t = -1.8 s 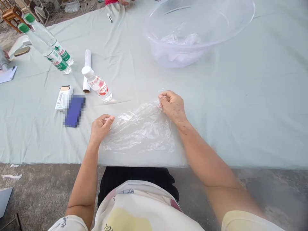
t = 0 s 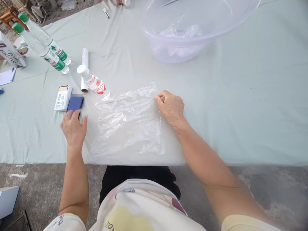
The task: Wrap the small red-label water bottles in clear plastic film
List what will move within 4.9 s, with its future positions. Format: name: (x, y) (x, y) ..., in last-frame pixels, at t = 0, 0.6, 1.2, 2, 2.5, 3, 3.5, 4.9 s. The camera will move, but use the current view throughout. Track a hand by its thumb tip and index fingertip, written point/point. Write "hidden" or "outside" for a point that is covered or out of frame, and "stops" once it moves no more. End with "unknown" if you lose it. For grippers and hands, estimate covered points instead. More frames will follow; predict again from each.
small red-label water bottle: (95, 83) (95, 83) (102, 107) (111, 136) (111, 134) (112, 133) (113, 132) (122, 135)
clear plastic film sheet: (129, 122) (136, 130) (136, 130) (136, 130) (136, 130) (136, 130) (137, 132) (144, 122)
left hand: (86, 116)/(82, 111) (124, 137)/(122, 119) (125, 140)/(122, 119) (104, 130)/(92, 106) (91, 128)/(90, 121) (105, 158)/(106, 160) (109, 161)/(110, 164) (133, 160)/(139, 164)
right hand: (158, 98)/(157, 102) (165, 88)/(164, 87) unknown

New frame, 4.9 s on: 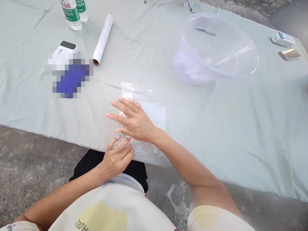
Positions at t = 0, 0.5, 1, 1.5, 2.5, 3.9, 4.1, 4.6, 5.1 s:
small red-label water bottle: (125, 123) (138, 119) (151, 118) (166, 121) (177, 142) (152, 34) (153, 30) stops
clear plastic film sheet: (143, 119) (149, 121) (155, 120) (167, 121) (187, 146) (152, 34) (154, 25) stops
left hand: (128, 150)/(134, 155) (128, 144)/(132, 135) (154, 149)/(161, 137) (176, 158)/(182, 146) (158, 144)/(159, 121) (143, 95)/(148, 97) (142, 96)/(147, 96) unknown
right hand: (116, 125)/(110, 112) (139, 133)/(141, 107) (167, 125)/(168, 110) (166, 94)/(167, 90) unknown

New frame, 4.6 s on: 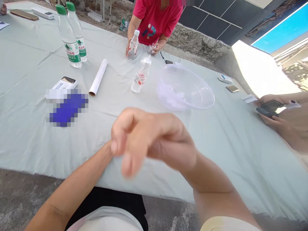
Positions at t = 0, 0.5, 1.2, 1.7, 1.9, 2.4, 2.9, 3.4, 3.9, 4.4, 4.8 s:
small red-label water bottle: (133, 46) (133, 46) (124, 58) (124, 64) (120, 84) (118, 92) stops
clear plastic film sheet: hidden hidden hidden hidden hidden hidden (180, 93) (193, 77) (136, 127) (148, 130) (148, 131)

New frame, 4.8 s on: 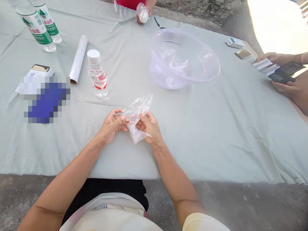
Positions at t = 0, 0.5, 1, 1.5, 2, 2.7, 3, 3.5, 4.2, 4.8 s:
clear plastic film sheet: (137, 117) (130, 120) (128, 115) (127, 116) (124, 120) (121, 117) (119, 123) (117, 121) (115, 130) (108, 131)
left hand: (127, 117)/(124, 116) (123, 112)/(118, 117) (118, 110)/(115, 115) (110, 110)/(106, 113) (92, 117)/(87, 114) (118, 131)/(118, 114) (114, 135)/(109, 110) (115, 132)/(108, 110) stops
right hand: (140, 113)/(140, 116) (140, 116)/(140, 116) (145, 112)/(145, 106) (145, 114)/(147, 109) (153, 120)/(152, 120) (124, 128)/(125, 111) (131, 131)/(133, 112) (108, 154)/(107, 145) (93, 155)/(92, 152) (123, 158)/(119, 149)

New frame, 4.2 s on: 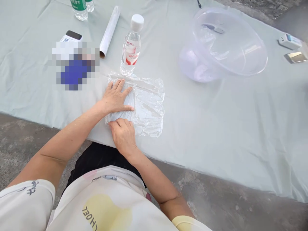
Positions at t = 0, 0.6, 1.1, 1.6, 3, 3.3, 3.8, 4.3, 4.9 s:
small red-label water bottle: (131, 47) (131, 47) (131, 47) (139, 32) (108, 98) (109, 97) (109, 97) (109, 97) (114, 99)
clear plastic film sheet: (136, 106) (131, 105) (131, 105) (131, 105) (131, 105) (131, 105) (128, 107) (127, 108) (130, 107)
left hand: (134, 108)/(131, 87) (133, 107)/(131, 87) (132, 110)/(132, 88) (132, 114)/(131, 81) (93, 93)/(92, 98) (110, 119)/(102, 123) (102, 119)/(101, 124) (104, 120)/(102, 124) (106, 122)/(108, 125)
right hand: (112, 125)/(110, 123) (140, 133)/(137, 125) (178, 117)/(175, 115) (126, 39)/(132, 35) (105, 92)/(116, 97) (112, 70)/(112, 73) (109, 70)/(104, 72) (106, 81)/(102, 81) (119, 78)/(109, 84)

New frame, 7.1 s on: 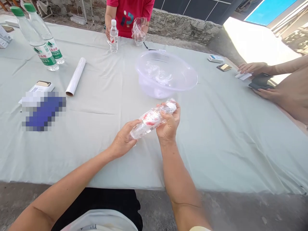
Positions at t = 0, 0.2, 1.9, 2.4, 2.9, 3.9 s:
small red-label water bottle: (152, 119) (147, 120) (116, 66) (117, 65) (117, 62) (117, 62)
clear plastic film sheet: (152, 119) (148, 120) (116, 66) (117, 65) (116, 62) (116, 62)
left hand: (136, 140)/(140, 121) (134, 139)/(134, 119) (104, 112)/(114, 112) (107, 113)/(113, 113) (106, 112)/(113, 112) (109, 112)/(112, 109)
right hand: (160, 112)/(170, 103) (160, 114)/(171, 106) (115, 51)/(119, 51) (116, 59)/(120, 46) (114, 47)/(122, 37) (125, 106)/(124, 107)

